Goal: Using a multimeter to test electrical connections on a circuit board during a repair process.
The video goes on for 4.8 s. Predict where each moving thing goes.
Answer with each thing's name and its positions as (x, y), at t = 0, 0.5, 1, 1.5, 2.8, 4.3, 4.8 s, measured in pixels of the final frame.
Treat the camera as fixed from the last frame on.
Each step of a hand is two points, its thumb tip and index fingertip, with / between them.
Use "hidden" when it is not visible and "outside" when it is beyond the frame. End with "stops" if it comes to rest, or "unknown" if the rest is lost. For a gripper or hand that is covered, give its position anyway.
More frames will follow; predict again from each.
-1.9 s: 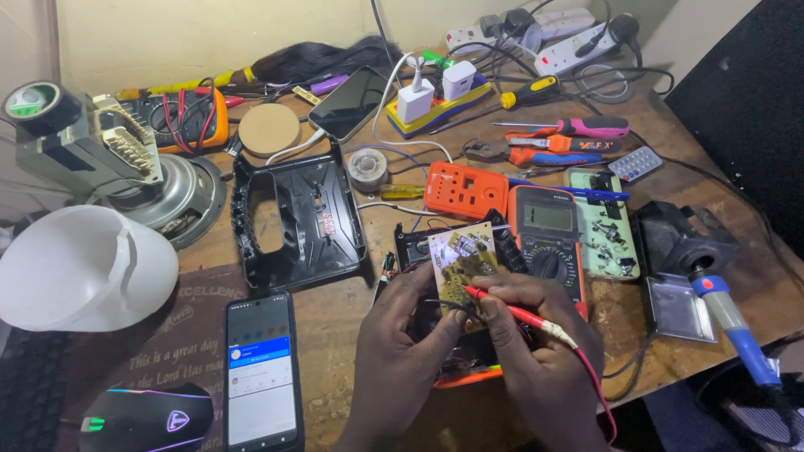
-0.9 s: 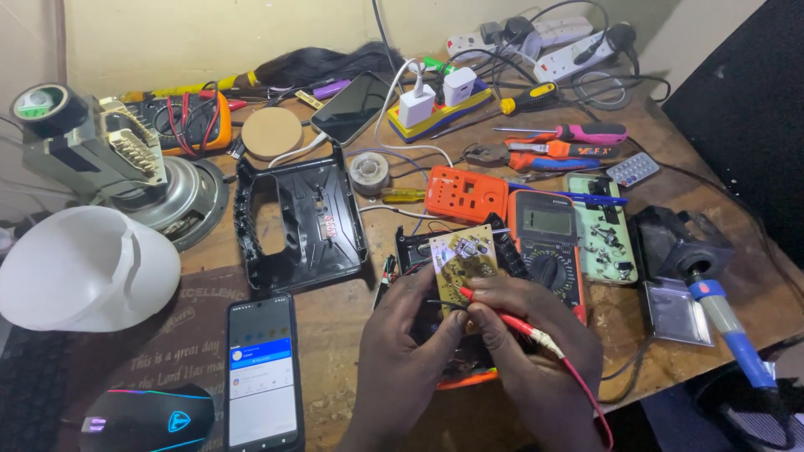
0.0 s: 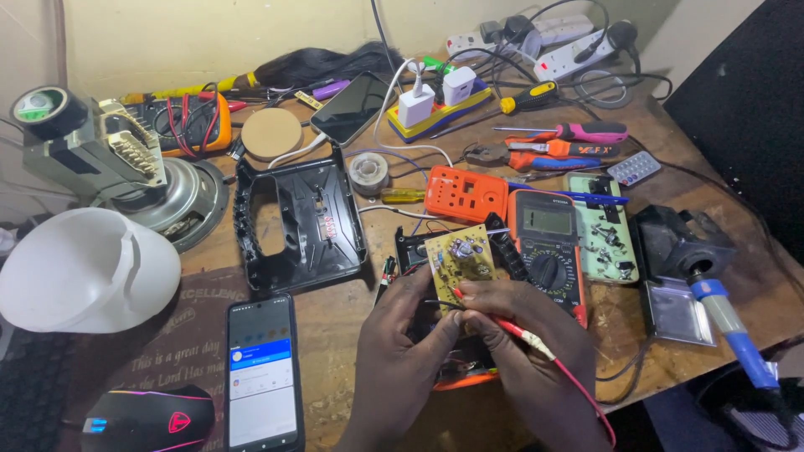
right hand: (470, 315)/(464, 304) (479, 312)/(469, 310) (484, 312)/(477, 301) (481, 304)/(479, 296) (478, 307)/(475, 299) (473, 318)/(467, 302) (474, 317)/(465, 303)

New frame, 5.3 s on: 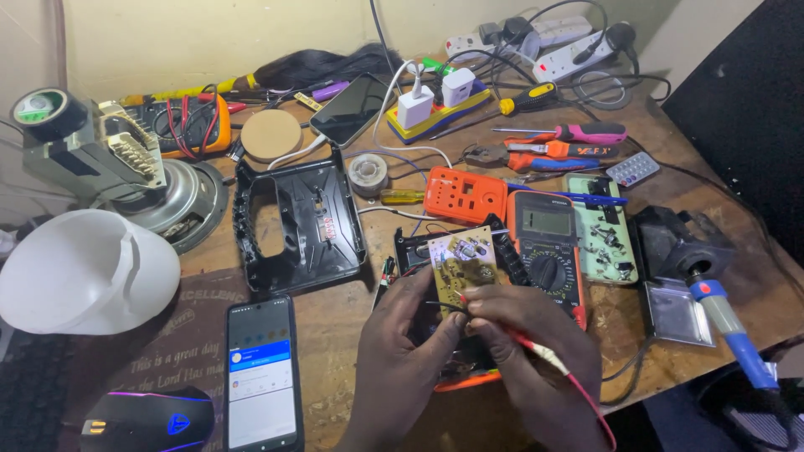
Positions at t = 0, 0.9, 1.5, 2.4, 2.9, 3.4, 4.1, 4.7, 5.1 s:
red multimeter probe: (515, 335) (513, 323) (516, 319) (515, 319) (513, 322) (509, 325) (503, 336) (503, 337) (522, 333)
right hand: (479, 322)/(470, 314) (479, 310)/(473, 299) (485, 306)/(477, 297) (482, 307)/(476, 300) (479, 311)/(472, 296) (472, 311)/(466, 299) (461, 317)/(460, 303) (461, 318)/(459, 305) (489, 316)/(481, 297)

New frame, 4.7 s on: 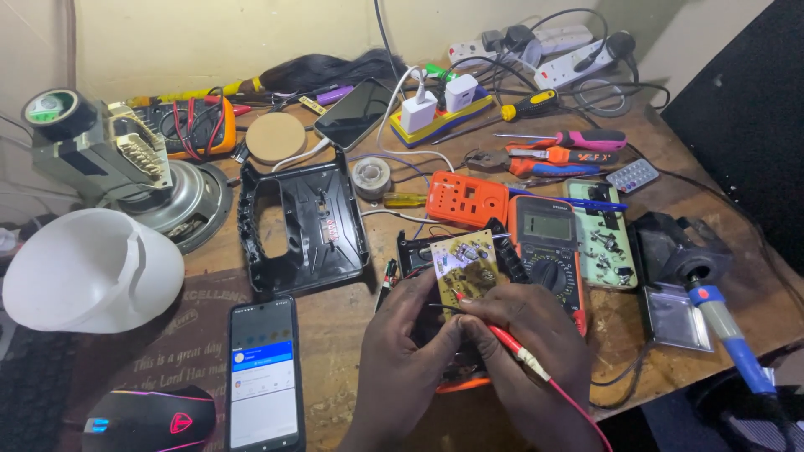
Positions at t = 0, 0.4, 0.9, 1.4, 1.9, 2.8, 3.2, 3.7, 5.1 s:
green and tan circuit board: (469, 280) (472, 280) (472, 279) (446, 296) (431, 303) stops
red multimeter probe: (506, 339) (525, 335) (554, 312) (502, 359) (518, 303) (494, 287) (495, 290) (494, 292) (507, 290)
left hand: (461, 316)/(436, 269) (464, 316)/(453, 263) (463, 323)/(439, 264) (439, 316)/(414, 253) (402, 286)/(404, 242) (402, 282)/(408, 247) stops
right hand: (465, 320)/(463, 307) (492, 318)/(485, 300) (505, 318)/(506, 274) (474, 361)/(457, 348) (474, 302)/(465, 290) (461, 279)/(459, 295) (461, 282)/(456, 292) (456, 288)/(455, 292) (476, 281)/(470, 296)

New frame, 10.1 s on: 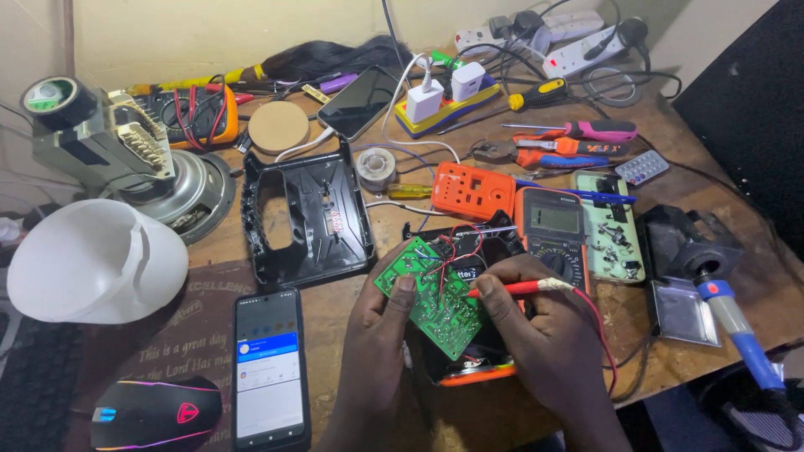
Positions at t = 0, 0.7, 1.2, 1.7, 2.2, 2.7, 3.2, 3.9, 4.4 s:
red multimeter probe: (519, 289) (515, 295) (513, 294) (509, 298) (509, 297) (511, 295) (507, 299) (505, 307) (501, 312)
right hand: (486, 279)/(482, 296) (482, 286)/(475, 298) (480, 285)/(474, 300) (475, 290)/(471, 304) (475, 287)/(470, 304) (478, 288)/(472, 302) (473, 294)/(471, 310) (467, 299)/(466, 309) (465, 306)/(464, 315)

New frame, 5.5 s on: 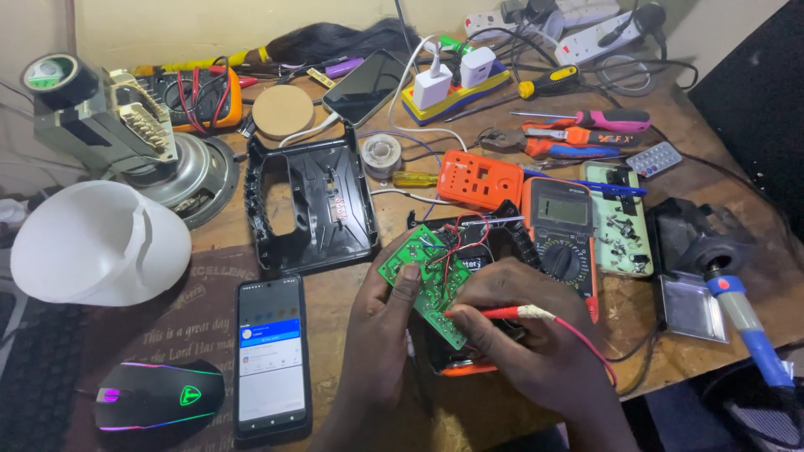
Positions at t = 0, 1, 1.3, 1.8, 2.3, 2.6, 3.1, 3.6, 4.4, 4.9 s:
right hand: (455, 308)/(461, 315) (456, 308)/(460, 319) (463, 304)/(463, 316) (467, 300)/(470, 320) (465, 305)/(466, 321) (464, 308)/(464, 321) (464, 310)/(464, 327) (458, 318)/(462, 333) (467, 304)/(471, 327) (472, 296)/(476, 314)

